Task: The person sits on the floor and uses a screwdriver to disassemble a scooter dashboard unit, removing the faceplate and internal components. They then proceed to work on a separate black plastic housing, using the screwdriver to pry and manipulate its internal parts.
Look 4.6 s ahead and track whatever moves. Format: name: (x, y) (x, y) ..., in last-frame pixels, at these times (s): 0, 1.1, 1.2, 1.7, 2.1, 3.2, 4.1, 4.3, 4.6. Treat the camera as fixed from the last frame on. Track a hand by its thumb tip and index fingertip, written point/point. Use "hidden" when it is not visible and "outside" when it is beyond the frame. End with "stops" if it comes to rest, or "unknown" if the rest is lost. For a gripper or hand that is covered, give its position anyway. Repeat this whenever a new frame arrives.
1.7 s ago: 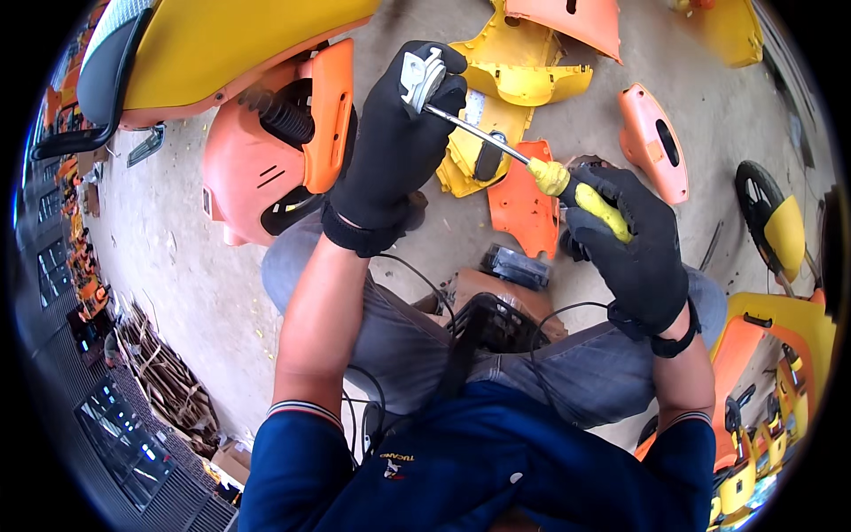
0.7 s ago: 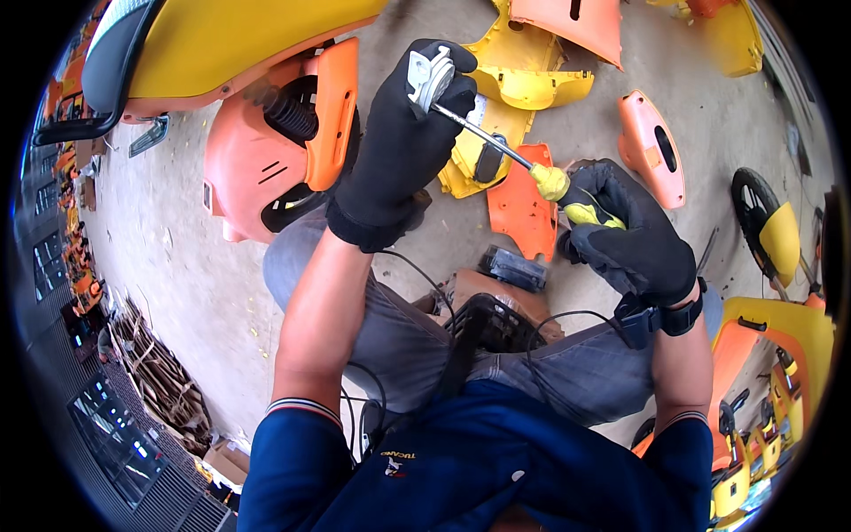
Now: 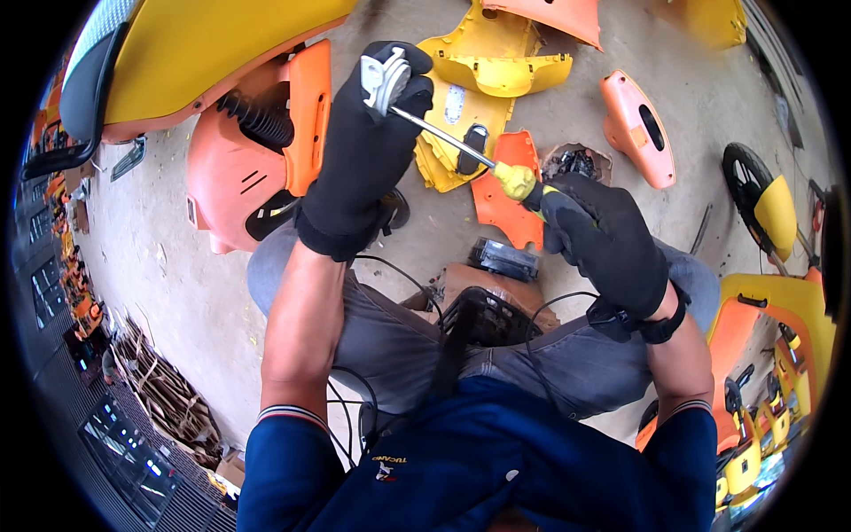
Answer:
yellow-handled screwdriver: (501, 172) (508, 151) (507, 157) (568, 115) (579, 129) (548, 144) (633, 88) (598, 110) (526, 137)
white oval dashboard unit: (384, 81) (383, 70) (384, 72) (383, 78) (413, 105) (455, 120) (378, 79) (373, 75) (356, 74)
left hand: (431, 87)/(426, 69) (431, 81)/(423, 53) (432, 82)/(425, 54) (433, 86)/(422, 39) (302, 43)/(433, 25) (362, 37)/(480, 37) (319, 43)/(391, 37) (303, 43)/(373, 31) (282, 45)/(369, 32)
right hand: (547, 217)/(534, 196) (556, 207)/(565, 153) (550, 218)/(560, 164) (614, 173)/(580, 154) (560, 185)/(559, 161) (523, 188)/(508, 168) (630, 91)/(609, 82) (587, 114)/(581, 107) (513, 145)/(520, 147)

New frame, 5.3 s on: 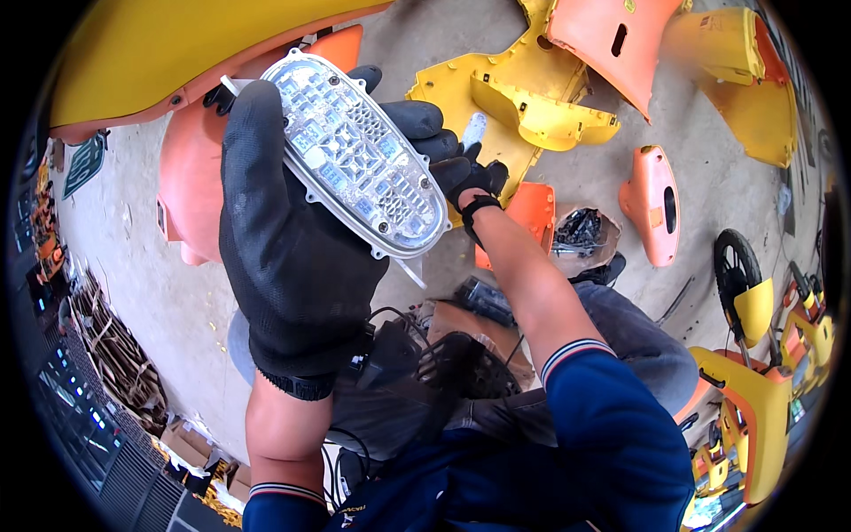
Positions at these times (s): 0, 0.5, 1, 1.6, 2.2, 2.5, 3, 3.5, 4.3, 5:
yellow-handled screwdriver: hidden hidden hidden (554, 159) (671, 282) (674, 260) (693, 239) (612, 264) (689, 260) (673, 261)
white oval dashboard unit: (356, 154) (354, 155) (375, 147) (381, 138) (543, 192) (515, 173) (537, 186) (557, 217) (556, 226) (573, 242)
black oval display faceplate: (475, 130) (475, 130) (468, 135) (498, 136) (630, 262) (627, 241) (597, 274) (582, 308) (634, 271) (610, 269)
left hand: (243, 121)/(377, 74) (250, 106)/(373, 73) (252, 107)/(388, 69) (414, 146)/(418, 82) (580, 242)/(577, 191) (547, 212)/(548, 167) (549, 237)/(556, 170) (554, 269)/(571, 205) (567, 174)/(591, 191) (578, 196)/(607, 221)
right hand: (436, 170)/(460, 149) (449, 166)/(468, 153) (467, 156)/(470, 153) (530, 151)/(521, 148) (663, 265)/(651, 270) (686, 247)/(645, 224) (664, 231)/(659, 211) (580, 280)/(581, 252) (667, 244)/(658, 228) (650, 251)/(639, 233)

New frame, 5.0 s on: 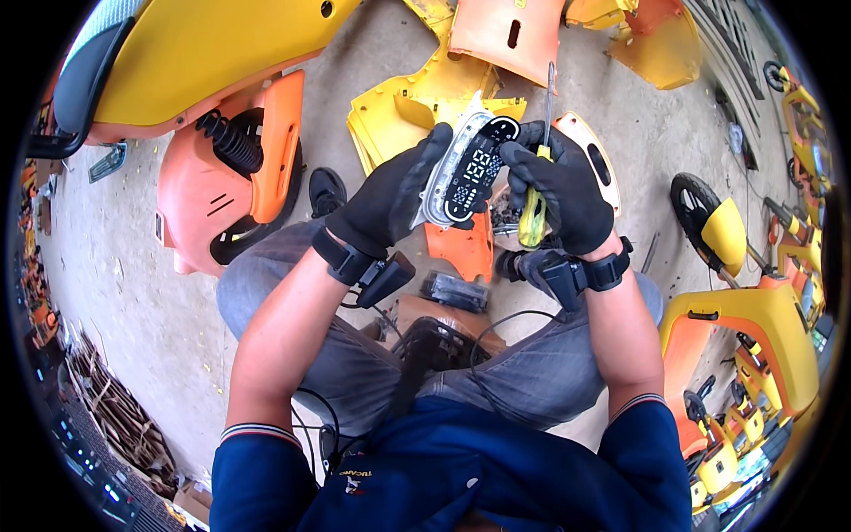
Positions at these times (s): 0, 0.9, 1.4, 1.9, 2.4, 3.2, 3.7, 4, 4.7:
left hand: (435, 125)/(484, 149) (436, 137)/(477, 145) (442, 153)/(467, 152) (467, 204)/(475, 160) (458, 159)/(484, 147) (475, 172)/(487, 150) (476, 178)/(488, 151) (474, 179)/(484, 150) (472, 184)/(481, 147)

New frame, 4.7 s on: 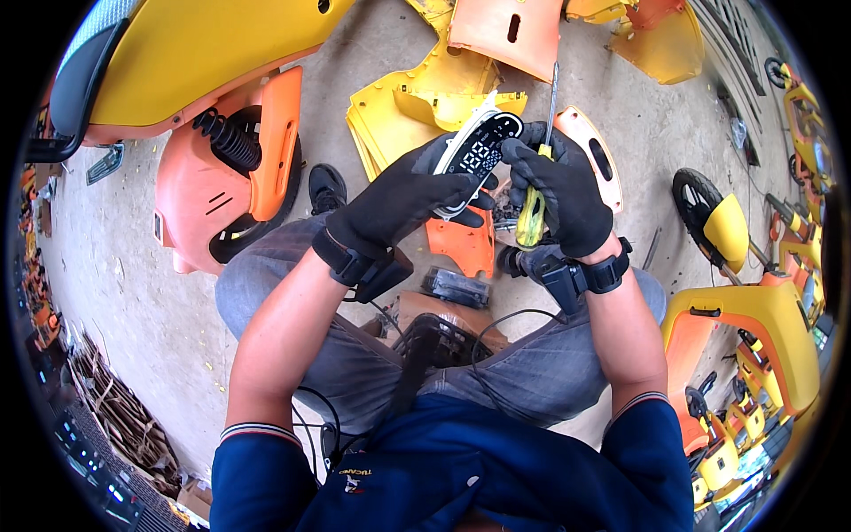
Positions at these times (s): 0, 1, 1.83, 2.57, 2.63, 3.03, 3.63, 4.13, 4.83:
white oval dashboard unit: (465, 157) (466, 151) (468, 148) (471, 151) (472, 151) (471, 151) (475, 154) (479, 175) (480, 174)
black oval display faceplate: (476, 160) (480, 160) (483, 158) (483, 162) (483, 162) (483, 162) (487, 161) (488, 185) (485, 183)
left hand: (472, 179)/(481, 142) (480, 192)/(484, 145) (478, 195)/(478, 147) (478, 200)/(480, 148) (478, 201)/(481, 147) (478, 203)/(485, 147) (486, 203)/(497, 162) (479, 220)/(491, 174) (481, 184)/(502, 170)
right hand: (512, 146)/(510, 146) (509, 149)/(508, 151) (512, 145)/(511, 154) (510, 148)/(512, 155) (510, 149)/(513, 155) (510, 150)/(516, 157) (488, 167)/(520, 109) (507, 145)/(510, 150) (497, 159)/(501, 145)

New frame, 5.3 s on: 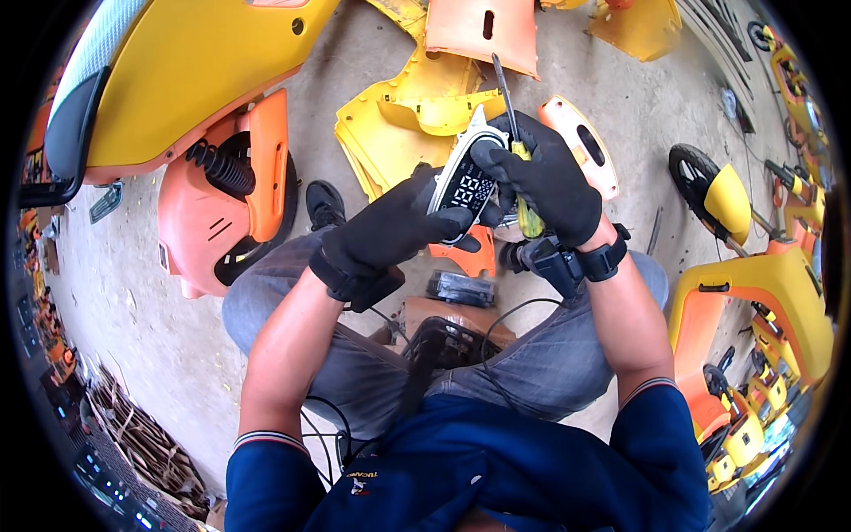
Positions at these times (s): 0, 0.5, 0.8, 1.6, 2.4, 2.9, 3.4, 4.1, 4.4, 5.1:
yellow-handled screwdriver: (517, 146) (533, 138) (536, 137) (494, 161) (535, 132) (516, 145) (530, 145) (506, 162) (509, 159) (542, 138)
white oval dashboard unit: (464, 181) (475, 175) (476, 172) (461, 143) (475, 156) (474, 166) (474, 167) (450, 174) (454, 176) (482, 176)
black oval display faceplate: (469, 185) (480, 179) (483, 174) (464, 145) (478, 159) (478, 170) (480, 172) (459, 184) (461, 184) (487, 179)
left hand: (467, 220)/(477, 182) (466, 232)/(480, 178) (470, 192)/(475, 205) (462, 194)/(471, 180) (471, 214)/(477, 184) (475, 221)/(472, 190) (470, 202)/(469, 194) (459, 187)/(460, 191) (469, 206)/(464, 195) (471, 237)/(477, 181)
right hand: (480, 151)/(478, 144) (495, 135)/(492, 138) (499, 132)/(496, 132) (461, 186)/(486, 100) (511, 118)/(497, 120) (469, 167)/(491, 121) (495, 132)/(503, 132) (473, 152)/(477, 151) (469, 156)/(476, 152) (510, 122)/(504, 132)

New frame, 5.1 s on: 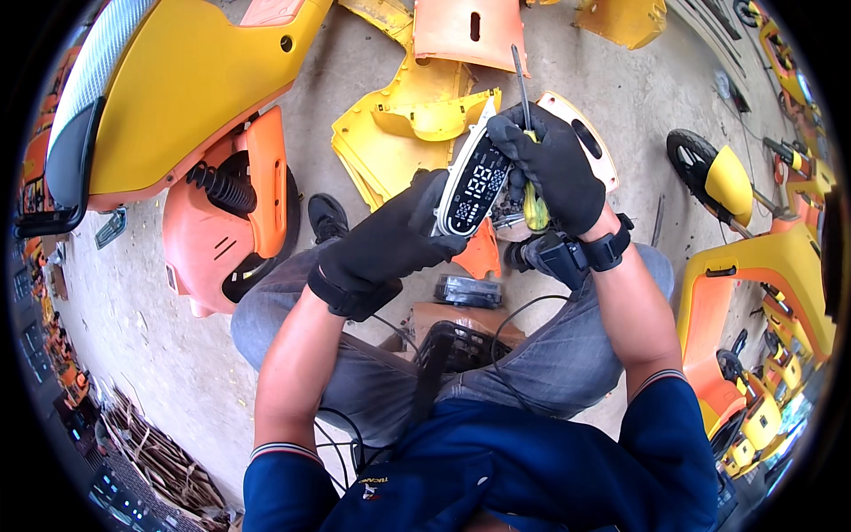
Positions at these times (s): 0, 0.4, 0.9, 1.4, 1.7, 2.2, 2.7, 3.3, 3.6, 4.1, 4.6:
yellow-handled screwdriver: (529, 136) (522, 138) (494, 160) (515, 150) (509, 144) (510, 146) (501, 156) (516, 139) (507, 153) (515, 140) (508, 136)
white oval dashboard unit: (473, 180) (468, 169) (460, 164) (464, 179) (464, 172) (455, 174) (462, 170) (466, 180) (459, 171) (457, 177) (467, 176)
black oval display faceplate: (479, 182) (476, 174) (469, 167) (469, 183) (468, 176) (459, 177) (467, 171) (472, 183) (463, 172) (462, 180) (473, 180)
left hand: (467, 241)/(470, 184) (463, 198)/(472, 183) (468, 207)/(474, 197) (467, 212)/(471, 197) (465, 228)/(472, 195) (471, 217)/(468, 184) (468, 234)/(472, 186) (473, 229)/(475, 196) (452, 186)/(471, 185) (468, 217)/(471, 187) (472, 228)/(482, 189)
right hand: (496, 123)/(491, 133) (490, 125)/(486, 137) (450, 191)/(473, 129) (474, 137)/(487, 141) (486, 136)/(478, 124) (471, 148)/(476, 122) (463, 184)/(472, 108) (484, 129)/(491, 134) (470, 166)/(474, 120) (484, 134)/(483, 131) (491, 123)/(477, 125)

